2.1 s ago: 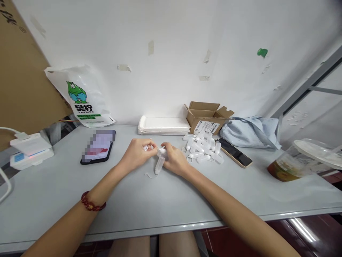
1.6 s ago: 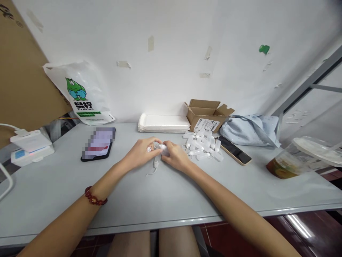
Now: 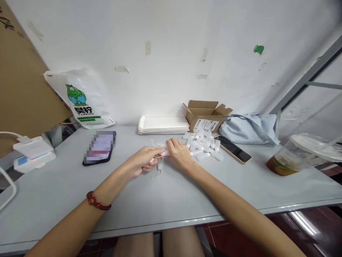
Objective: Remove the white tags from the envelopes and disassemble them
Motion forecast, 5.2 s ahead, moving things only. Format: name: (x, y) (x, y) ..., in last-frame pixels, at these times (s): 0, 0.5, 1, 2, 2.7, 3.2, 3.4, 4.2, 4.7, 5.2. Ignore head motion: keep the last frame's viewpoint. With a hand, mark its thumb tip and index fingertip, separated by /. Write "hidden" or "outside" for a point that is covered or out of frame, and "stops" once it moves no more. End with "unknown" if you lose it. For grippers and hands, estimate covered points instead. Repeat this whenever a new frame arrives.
bunch of small translucent white tag tubes: (165, 151) (166, 153) (167, 150) (168, 155) (173, 146) (184, 158) (179, 158) (179, 147) stops
handful of small white caps: hidden (152, 160) (152, 158) (143, 143) (153, 138) (149, 139) (149, 139) (151, 136) stops
left hand: (166, 149)/(160, 158) (166, 149)/(162, 161) (163, 148)/(160, 159) (147, 136)/(145, 142) (156, 137)/(156, 138) (152, 145)/(146, 135) (149, 143)/(145, 135) (153, 138)/(150, 132) (145, 138)/(143, 136) (152, 142)/(156, 140)
right hand: (170, 149)/(167, 147) (172, 150)/(168, 147) (172, 149)/(169, 146) (170, 161)/(166, 156) (176, 151)/(172, 146) (190, 170)/(175, 165) (184, 168)/(174, 163) (182, 150)/(175, 147) (181, 150)/(181, 146) (184, 150)/(179, 147)

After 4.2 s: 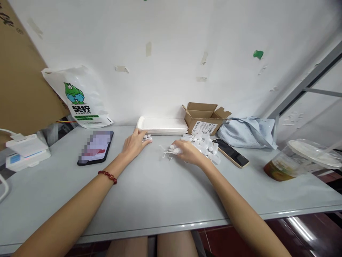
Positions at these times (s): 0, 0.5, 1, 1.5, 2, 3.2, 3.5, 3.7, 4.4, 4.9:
bunch of small translucent white tag tubes: (176, 149) (176, 148) (175, 150) (174, 149) (171, 149) (176, 142) (177, 142) (179, 139) (191, 133) (196, 131)
bunch of white strings with plugs: (166, 151) (166, 149) (166, 152) (165, 150) (165, 152) (164, 145) (150, 133) (155, 135) (166, 143) (166, 137)
left hand: (150, 140)/(148, 134) (142, 139)/(140, 138) (149, 144)/(153, 142) (146, 142)/(150, 142) (168, 157)/(168, 148) (164, 144)/(155, 154) (153, 137)/(146, 148) (156, 138)/(149, 148) (160, 141)/(162, 137) (167, 143)/(169, 142)
right hand: (179, 153)/(172, 149) (178, 153)/(178, 149) (182, 153)/(177, 150) (181, 150)/(176, 148) (175, 149)/(172, 147) (181, 145)/(175, 141) (181, 147)/(175, 144) (183, 144)/(178, 141) (194, 137)/(190, 131) (197, 135)/(194, 131)

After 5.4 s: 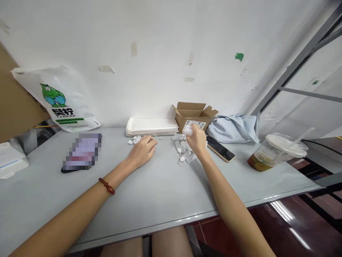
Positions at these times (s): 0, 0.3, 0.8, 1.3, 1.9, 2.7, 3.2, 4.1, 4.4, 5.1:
bunch of small translucent white tag tubes: (188, 130) (189, 131) (169, 141) (170, 142) hidden hidden hidden hidden hidden hidden
bunch of white capped tags with strings: hidden hidden hidden hidden hidden hidden hidden (212, 144) (200, 154) (206, 148)
left hand: (153, 146)/(157, 146) (152, 147)/(156, 148) (153, 147)/(156, 148) (153, 147)/(156, 146) (152, 146)/(156, 147) (170, 159)/(173, 156) (168, 157)/(169, 152) (167, 156)/(166, 152) (167, 156)/(167, 152) (167, 155)/(174, 156)
right hand: (191, 135)/(188, 129) (191, 135)/(188, 130) (176, 141)/(170, 140) (169, 146)/(171, 137) (187, 133)/(183, 129) (206, 144)/(196, 142) (207, 145)/(197, 144) (211, 157)/(212, 153) (194, 159)/(197, 159) (196, 155)/(201, 152)

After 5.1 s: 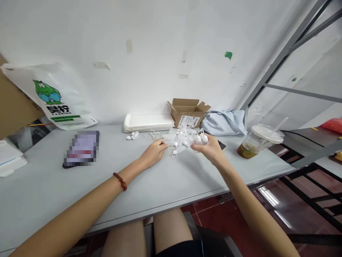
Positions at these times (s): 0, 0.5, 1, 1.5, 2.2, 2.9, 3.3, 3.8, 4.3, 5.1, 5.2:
bunch of white capped tags with strings: (200, 139) (157, 142) (158, 142) (155, 143) stops
left hand: (165, 148)/(171, 149) (147, 136)/(152, 139) (151, 142)/(152, 145) (147, 135)/(147, 134) (147, 135)/(147, 137) (145, 130)/(144, 135) (154, 142)/(151, 147) (148, 136)/(148, 143) (149, 145)/(149, 148) stops
right hand: (191, 146)/(196, 143) (152, 150)/(155, 142) (152, 152)/(154, 144) stops

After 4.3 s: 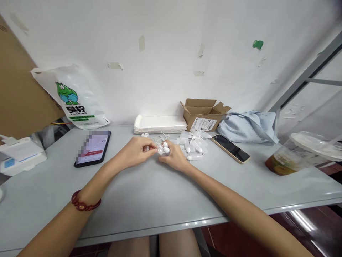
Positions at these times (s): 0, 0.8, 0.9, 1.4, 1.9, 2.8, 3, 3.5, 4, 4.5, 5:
left hand: (157, 150)/(158, 153) (156, 147)/(157, 150) (158, 149)/(159, 152) (153, 142)/(153, 145) (158, 147)/(159, 148) (158, 150)/(158, 150) (156, 149)/(156, 152) (157, 151)/(158, 150) (156, 150)/(156, 153) (156, 154)/(159, 153) (155, 151)/(150, 157)

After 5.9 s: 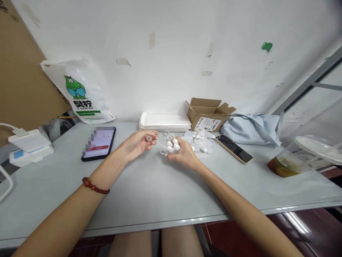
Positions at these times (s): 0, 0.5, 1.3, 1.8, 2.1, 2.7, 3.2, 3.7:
bunch of white capped tags with strings: (173, 146) (168, 155) (167, 154) (169, 153) (168, 153) (168, 150) (168, 152) (167, 153)
left hand: (156, 134)/(157, 134) (164, 151)/(165, 155) (165, 146)/(155, 154) (167, 148)/(163, 151) (166, 146)/(154, 152) (167, 144)/(161, 149) (169, 149)/(168, 151) (169, 147)/(164, 151)
right hand: (167, 155)/(172, 147) (164, 168)/(163, 154) (168, 164)/(165, 145) (168, 164)/(166, 145) (167, 166)/(164, 146) (169, 161)/(168, 141) (168, 160)/(168, 150) (168, 160)/(169, 151)

